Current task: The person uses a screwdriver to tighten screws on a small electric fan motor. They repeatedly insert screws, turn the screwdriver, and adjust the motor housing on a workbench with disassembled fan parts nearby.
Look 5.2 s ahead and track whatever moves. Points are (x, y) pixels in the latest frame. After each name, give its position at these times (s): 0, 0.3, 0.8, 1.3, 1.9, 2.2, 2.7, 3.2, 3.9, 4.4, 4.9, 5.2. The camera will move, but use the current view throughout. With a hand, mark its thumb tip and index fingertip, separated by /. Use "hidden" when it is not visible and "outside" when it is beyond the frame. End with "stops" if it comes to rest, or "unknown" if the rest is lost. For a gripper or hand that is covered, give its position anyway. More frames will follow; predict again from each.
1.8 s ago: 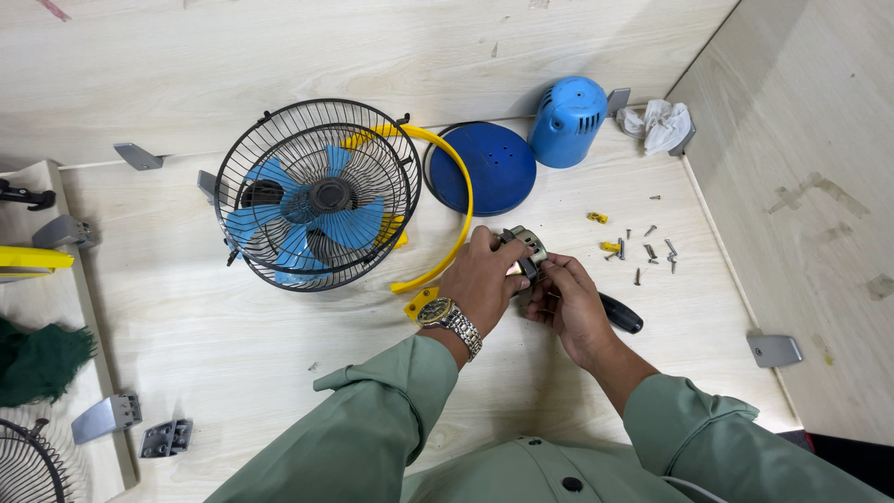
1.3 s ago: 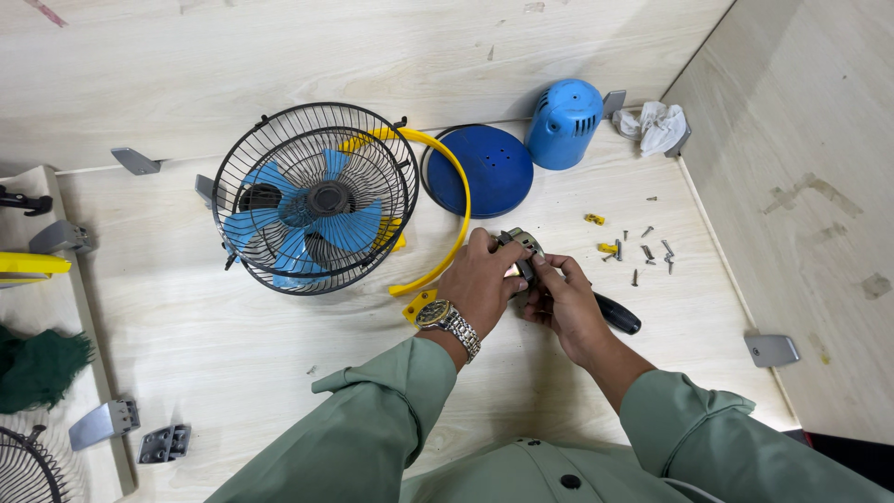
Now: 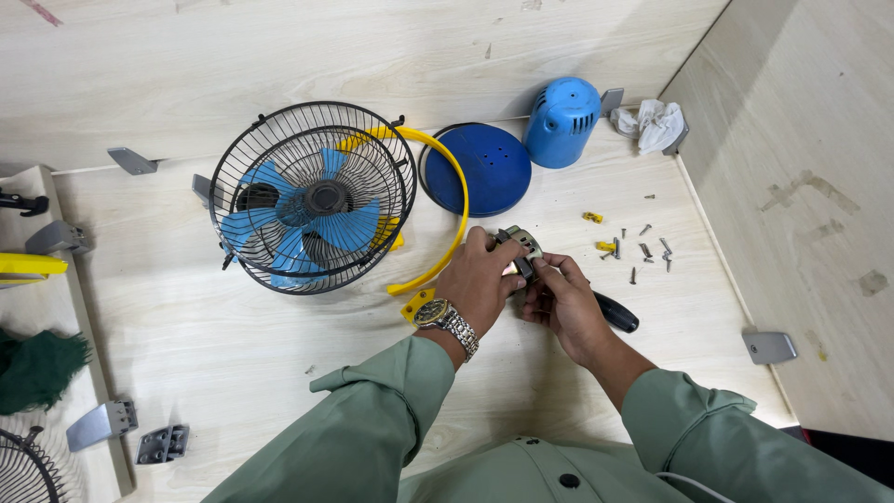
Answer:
metal fan motor: (520, 254) (521, 258) (526, 267) (524, 282) (507, 280) stops
black-handled screwdriver: (602, 305) (602, 305) (602, 305) (578, 296) (591, 271) (576, 287) (602, 287) (605, 286) (603, 289) (604, 282) (598, 270) (602, 263)
left hand: (520, 285)/(524, 250) (520, 286)/(524, 252) (535, 291)/(543, 257) (535, 273)/(522, 246) (504, 236)/(490, 248) (502, 250)/(505, 247) (500, 245)/(500, 245) (499, 246)/(500, 245) (501, 245)/(503, 245) (498, 249)/(498, 248) stops
right hand: (540, 260)/(533, 263) (549, 256)/(535, 267) (555, 268)/(542, 270) (576, 316)/(589, 288) (594, 286)/(592, 274) (586, 295)/(571, 280) (611, 295)/(606, 281) (614, 291)/(609, 285) (617, 312)/(610, 284) (643, 274)/(629, 271) (655, 250)/(633, 261) (670, 258)/(669, 219)

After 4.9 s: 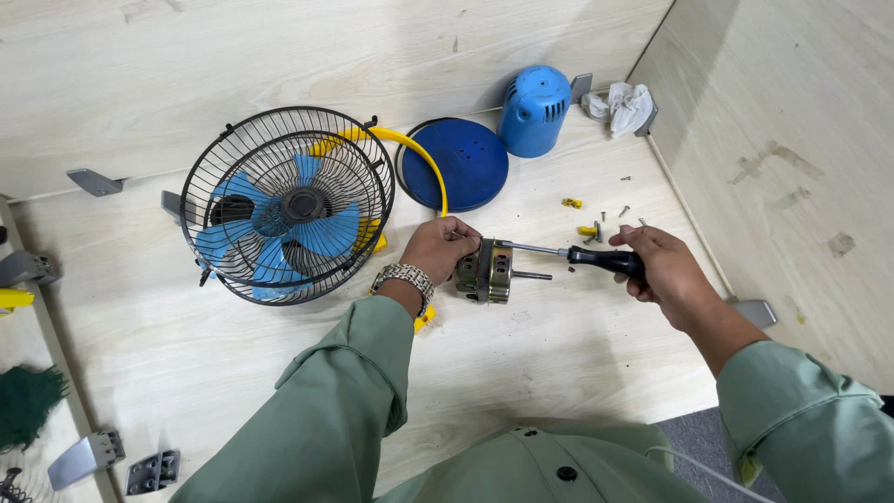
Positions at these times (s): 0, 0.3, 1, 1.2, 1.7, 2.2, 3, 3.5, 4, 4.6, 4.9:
black-handled screwdriver: (578, 254) (581, 246) (579, 241) stops
right hand: (633, 232)/(613, 245) (647, 238)/(643, 200) (645, 216)/(620, 211) (648, 217)/(640, 193) (641, 219)/(633, 194) (643, 222)/(633, 204) (658, 213)/(636, 192) (650, 219)/(628, 198) (644, 211)/(629, 187) (635, 213)/(619, 199) (648, 212)/(622, 196)

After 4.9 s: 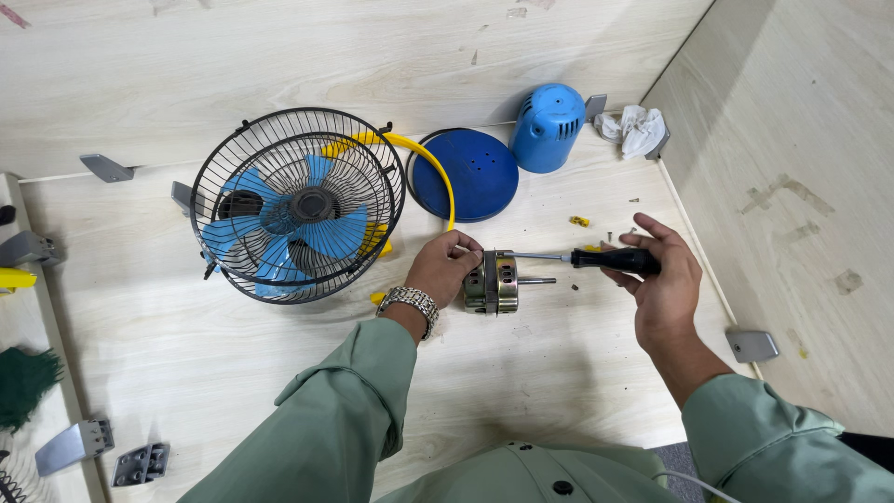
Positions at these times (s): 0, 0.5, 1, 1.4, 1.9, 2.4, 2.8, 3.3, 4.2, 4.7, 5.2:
right hand: (657, 239)/(631, 222) (663, 242)/(635, 217) (658, 242)/(633, 228) (647, 231)/(626, 225) (644, 233)/(624, 225) stops

